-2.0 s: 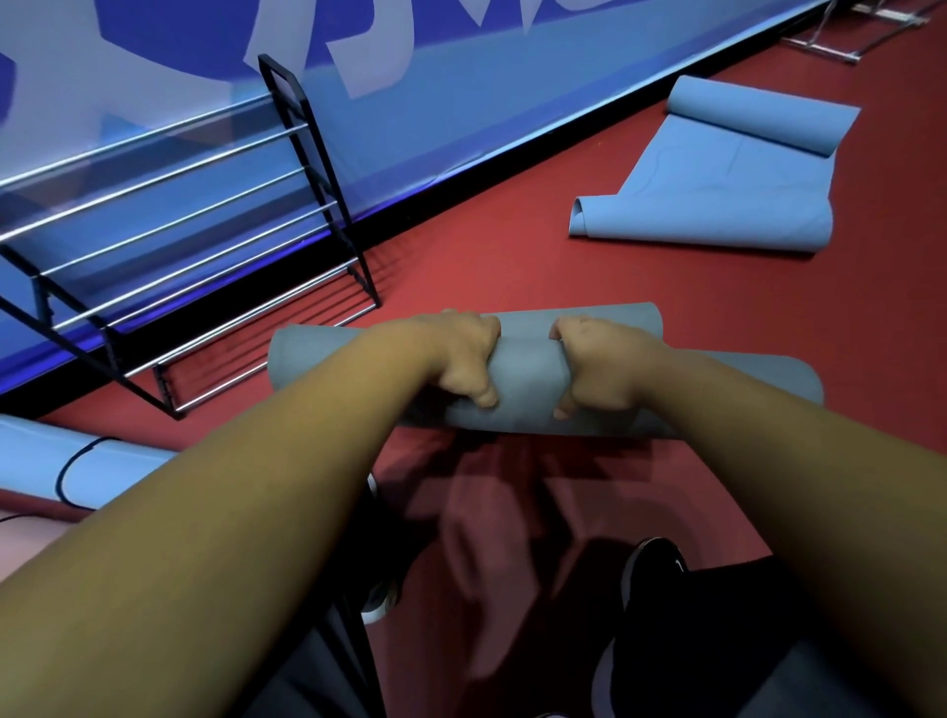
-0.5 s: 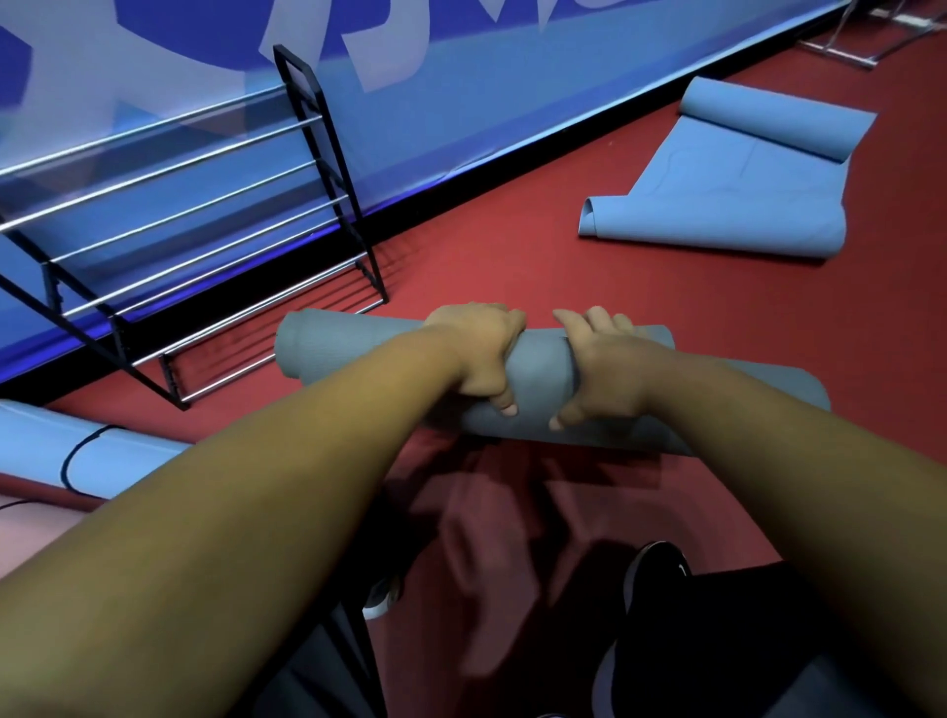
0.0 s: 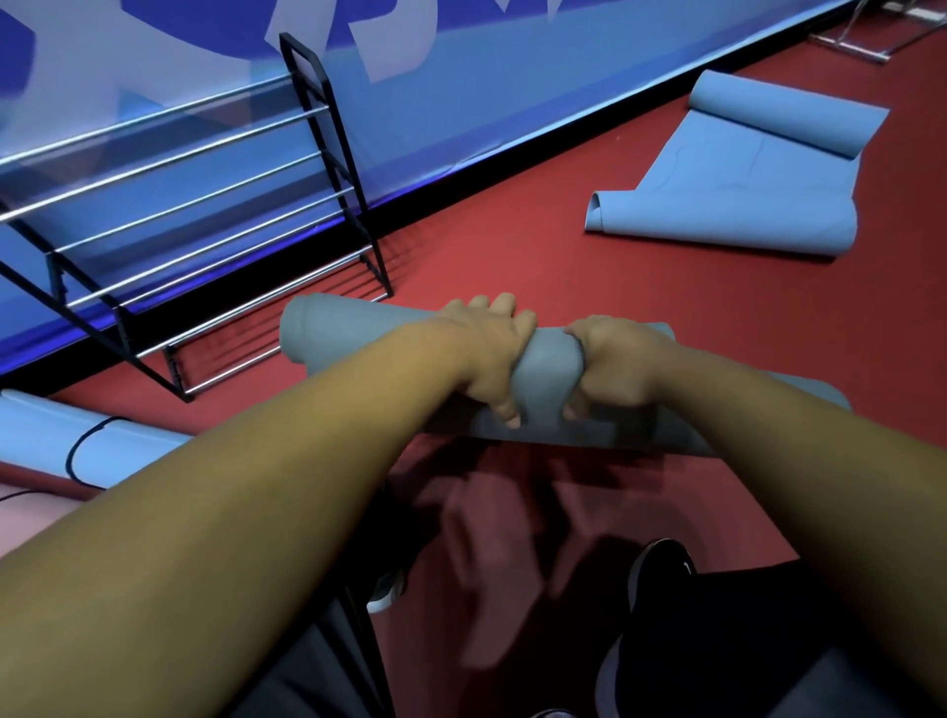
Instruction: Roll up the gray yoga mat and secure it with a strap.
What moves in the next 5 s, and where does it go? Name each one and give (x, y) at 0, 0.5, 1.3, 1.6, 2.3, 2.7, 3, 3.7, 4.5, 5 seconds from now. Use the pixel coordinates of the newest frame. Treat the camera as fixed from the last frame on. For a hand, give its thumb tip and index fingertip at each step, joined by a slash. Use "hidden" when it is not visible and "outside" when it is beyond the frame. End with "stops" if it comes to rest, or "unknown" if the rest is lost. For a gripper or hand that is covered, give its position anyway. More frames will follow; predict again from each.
gray yoga mat: (543, 383) (531, 398) (536, 394) (536, 403) (530, 409) (545, 411) (538, 411) (523, 412) (529, 425) (520, 413)
left hand: (512, 428)/(517, 336) (506, 427)/(497, 364) (505, 430)/(518, 337) (517, 424)/(518, 353) (536, 401)/(512, 372) (526, 442)/(527, 335) (525, 422)/(518, 344) (495, 396)/(494, 379) (510, 439)/(508, 361) (495, 391)/(486, 369)
right hand: (565, 426)/(569, 362) (555, 430)/(562, 322) (563, 426)/(555, 363) (559, 429)/(552, 367) (562, 445)/(555, 353) (570, 419)/(564, 369) (549, 409)/(548, 354) (553, 455)/(544, 346) (564, 430)/(549, 391) (533, 465)/(531, 306)

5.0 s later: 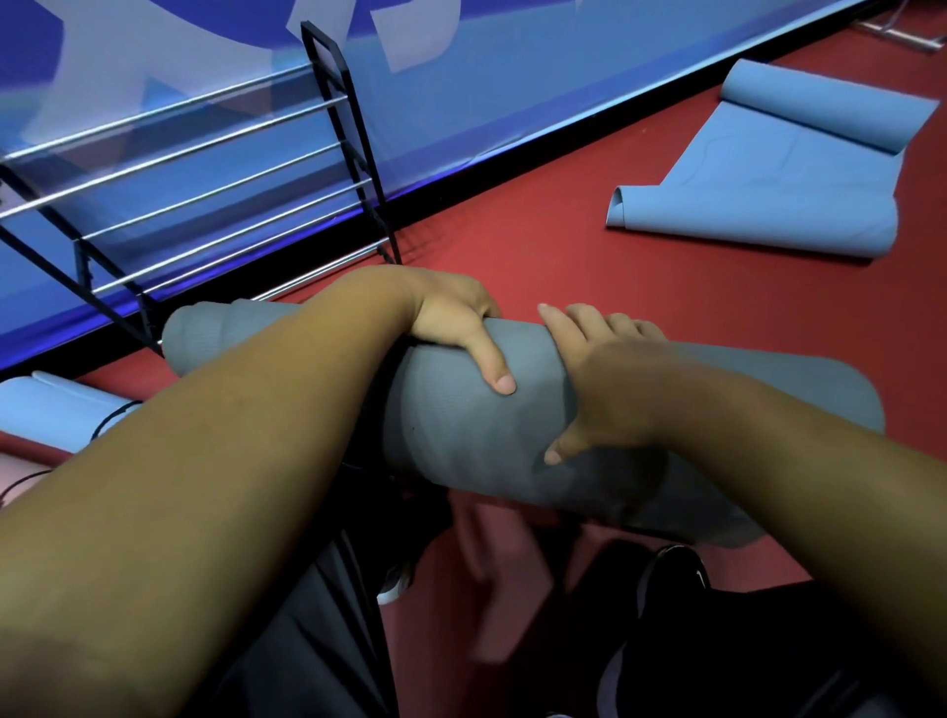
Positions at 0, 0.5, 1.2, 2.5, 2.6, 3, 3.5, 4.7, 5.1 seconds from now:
gray yoga mat: (530, 415) (527, 422) (535, 430) (528, 421) (527, 425) (515, 417) (504, 406) (533, 410) (512, 410)
left hand: (504, 391)/(497, 367) (526, 377)/(510, 349) (525, 431)/(524, 349) (490, 441)/(504, 324) (497, 435)/(502, 332) (493, 408)/(484, 344) (479, 383)/(471, 355) (515, 414)/(519, 322) (467, 382)/(472, 353)
right hand: (542, 468)/(545, 304) (558, 447)/(558, 374) (560, 418)/(551, 363) (556, 410)/(552, 370) (556, 413)/(551, 376) (526, 388)/(525, 328) (517, 440)/(520, 319) (550, 413)/(547, 339) (548, 454)/(541, 290)

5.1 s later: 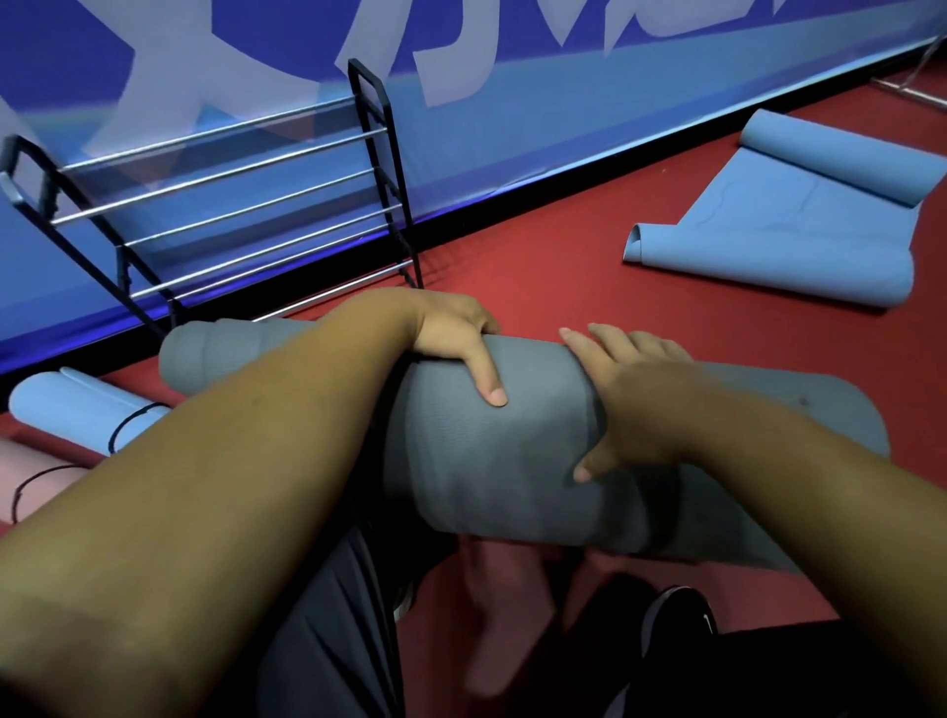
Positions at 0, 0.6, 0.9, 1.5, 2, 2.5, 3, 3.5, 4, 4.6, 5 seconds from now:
gray yoga mat: (533, 438) (554, 440) (556, 453) (552, 431) (549, 424) (553, 454) (537, 429) (547, 430) (549, 439) (539, 429) (538, 417)
left hand: (491, 408)/(495, 380) (530, 402)/(520, 351) (513, 463)/(523, 344) (521, 408)/(514, 356) (544, 396)/(526, 371) (526, 465)/(525, 359) (514, 420)/(507, 361) (532, 416)/(515, 385) (519, 454)/(523, 367) (511, 438)/(514, 368) (500, 416)/(500, 381)
right hand: (566, 484)/(566, 324) (587, 457)/(575, 383) (607, 448)/(586, 392) (583, 475)/(582, 330) (586, 471)/(573, 371) (595, 459)/(568, 406) (560, 420)/(563, 347) (573, 487)/(569, 379) (590, 455)/(577, 404) (564, 428)/(564, 375) (556, 476)/(558, 347)

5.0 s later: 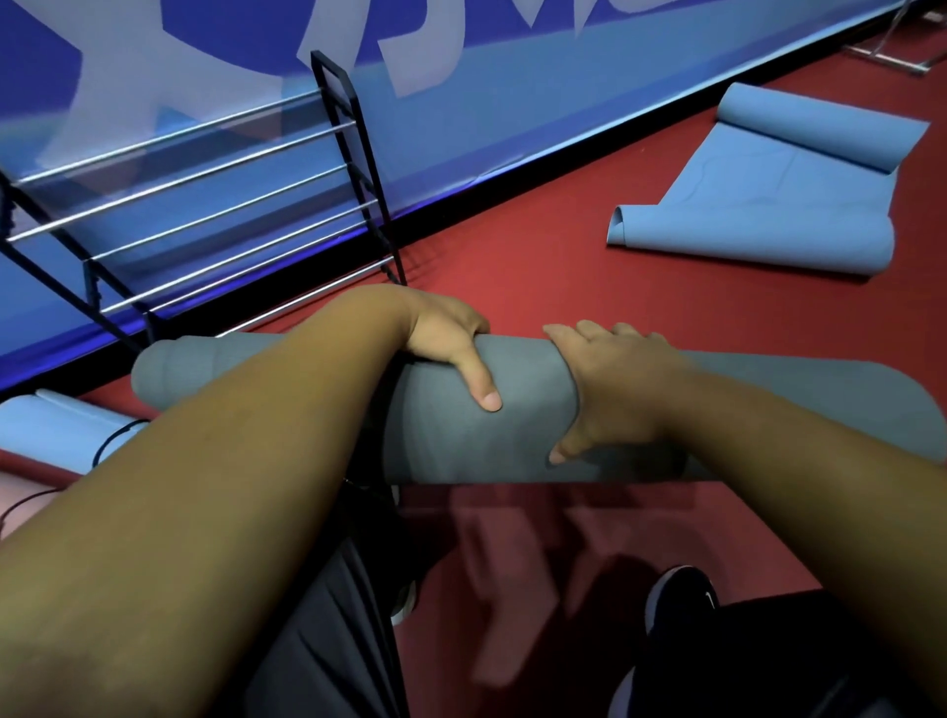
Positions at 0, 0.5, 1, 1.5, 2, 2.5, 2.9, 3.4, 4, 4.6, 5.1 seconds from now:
gray yoga mat: (527, 410) (531, 435) (522, 430) (515, 413) (513, 417) (501, 417) (488, 412) (504, 405) (512, 409) (511, 387) (513, 395)
left hand: (487, 412)/(486, 375) (491, 471)/(509, 354) (501, 455)/(512, 370) (489, 417)/(497, 380) (489, 456)/(494, 354) (478, 456)/(490, 353) (453, 419)/(464, 368) (474, 406)/(473, 377) (477, 477)/(500, 346) (490, 417)/(482, 351) (481, 412)/(475, 375)
right hand: (549, 469)/(544, 336) (569, 448)/(555, 396) (551, 441)/(539, 386) (531, 482)/(516, 325) (540, 447)/(523, 378) (533, 433)/(516, 386) (496, 444)/(497, 333) (535, 474)/(514, 343) (545, 444)/(533, 389) (525, 415)/(522, 315) (540, 461)/(528, 333)

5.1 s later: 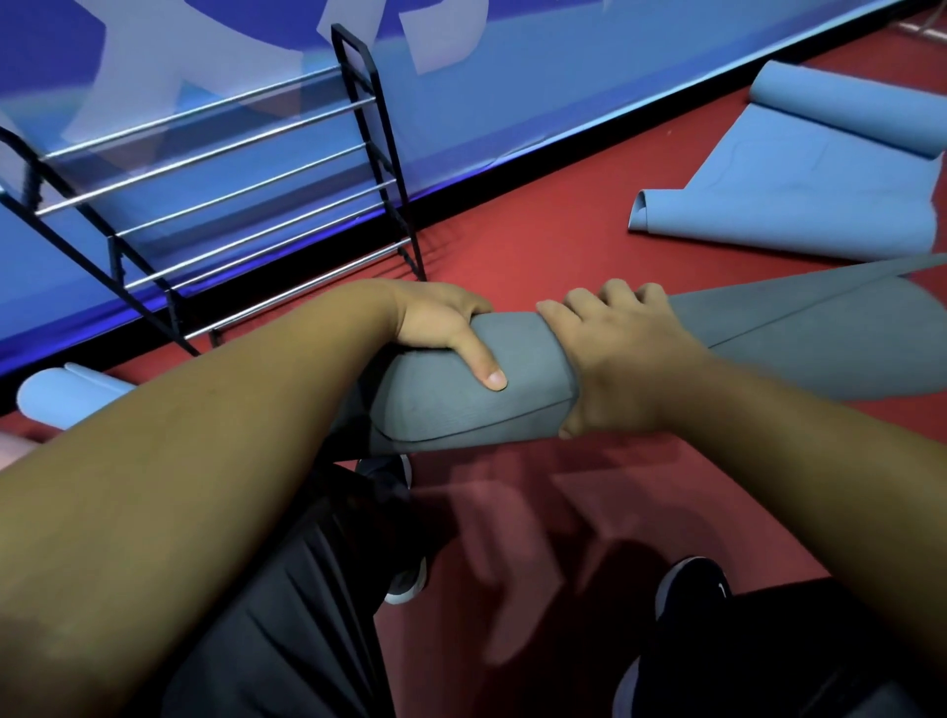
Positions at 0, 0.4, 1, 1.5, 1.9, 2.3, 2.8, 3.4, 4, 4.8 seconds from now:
gray yoga mat: (530, 376) (529, 387) (507, 278) (521, 228) (514, 189) (437, 264) (390, 403) (446, 457) (450, 454) (429, 433)
left hand: (497, 391)/(492, 355) (504, 438)/(503, 349) (487, 348)/(438, 271) (541, 308)/(458, 248) (467, 235)/(468, 207) (269, 115)/(401, 197) unknown
right hand: (556, 442)/(548, 313) (542, 432)/(537, 348) (550, 250)/(582, 256) (519, 162)/(585, 211) (474, 236)/(572, 174) (447, 346)/(475, 274) outside/(414, 26) (456, 139)/(444, 269) (362, 250)/(409, 326) (473, 216)/(454, 282)

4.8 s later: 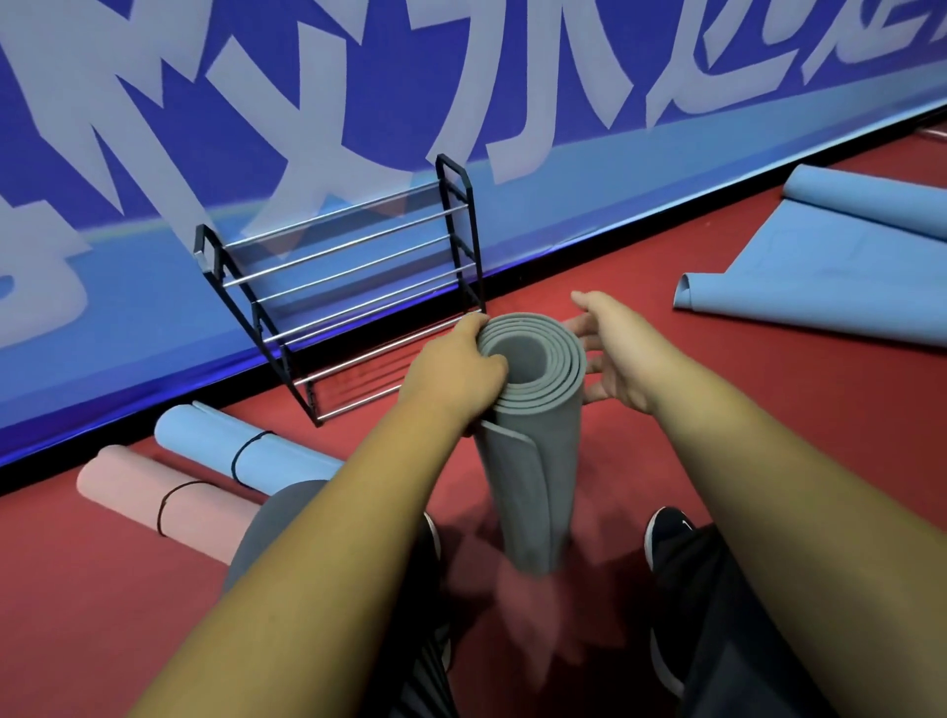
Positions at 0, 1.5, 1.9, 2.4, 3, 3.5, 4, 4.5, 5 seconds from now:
gray yoga mat: (531, 449) (468, 395) (461, 381) (462, 379) (461, 392) (394, 374) (385, 382) (382, 387) (354, 406)
left hand: (500, 363)/(496, 318) (467, 332)/(465, 311) (441, 311)/(443, 301) (437, 313)/(442, 303) (441, 327)/(449, 307) (370, 333)/(358, 327) (356, 347)/(341, 333) (356, 351)/(348, 340) (319, 405)/(320, 377)
right hand: (568, 298)/(552, 342) (485, 326)/(464, 300) (462, 301)/(470, 283) (465, 336)/(496, 304) (452, 326)/(446, 306) (405, 319)/(411, 302) (387, 340)/(396, 339) (365, 349)/(358, 337) (328, 371)/(324, 363)

